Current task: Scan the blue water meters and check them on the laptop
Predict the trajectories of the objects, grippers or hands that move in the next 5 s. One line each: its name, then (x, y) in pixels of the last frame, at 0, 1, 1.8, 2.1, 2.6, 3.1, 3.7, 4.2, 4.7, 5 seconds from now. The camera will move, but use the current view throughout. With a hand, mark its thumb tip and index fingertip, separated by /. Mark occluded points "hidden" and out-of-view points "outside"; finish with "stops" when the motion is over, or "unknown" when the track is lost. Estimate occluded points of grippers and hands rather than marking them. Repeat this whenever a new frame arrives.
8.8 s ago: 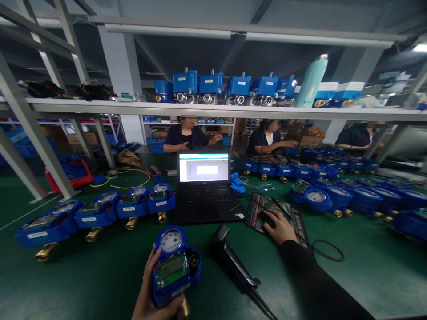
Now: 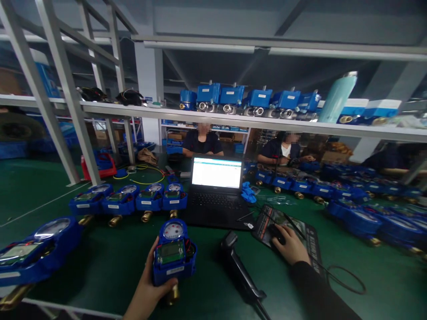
black barcode scanner: (240, 266) (240, 266) (240, 266) (240, 266) (240, 266) (235, 256) outside (227, 274) (235, 267) (235, 267)
black computer mouse: (276, 234) (276, 234) (277, 234) (277, 234) (277, 235) (279, 244) (279, 244) (279, 244) (274, 229) (276, 233)
left hand: (175, 272)/(156, 241) (175, 272)/(157, 241) (175, 272)/(158, 241) (174, 272)/(156, 241) (175, 273)/(158, 241) (175, 277)/(159, 239) (177, 281)/(160, 239) (177, 279)/(160, 239) (176, 275)/(159, 239) (176, 275)/(158, 241)
right hand: (274, 236)/(274, 225) (272, 235)/(271, 224) (273, 235)/(271, 224) (273, 235)/(272, 225) (273, 236)/(272, 225) (234, 267)/(236, 249) outside (223, 301)/(226, 270) (267, 231)/(272, 222) (273, 235)/(274, 224)

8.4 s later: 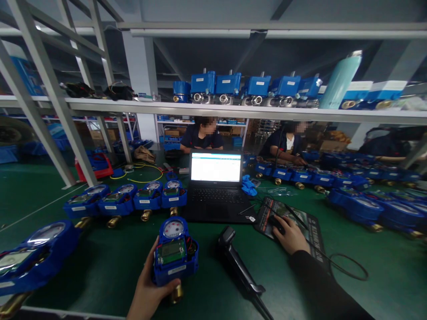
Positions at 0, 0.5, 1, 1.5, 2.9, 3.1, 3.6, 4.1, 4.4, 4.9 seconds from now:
black barcode scanner: (238, 261) (238, 261) (238, 261) (238, 261) (217, 312) (231, 257) (240, 257) stops
black computer mouse: (278, 225) (278, 225) (278, 224) (278, 223) (282, 235) (282, 235) (277, 220) (280, 224) stops
right hand: (275, 225)/(274, 216) (274, 226)/(274, 216) (275, 225)/(274, 216) (275, 223)/(276, 213) outside/(211, 317) (234, 284)/(234, 253) (272, 222)/(276, 212) (276, 226)/(277, 216) stops

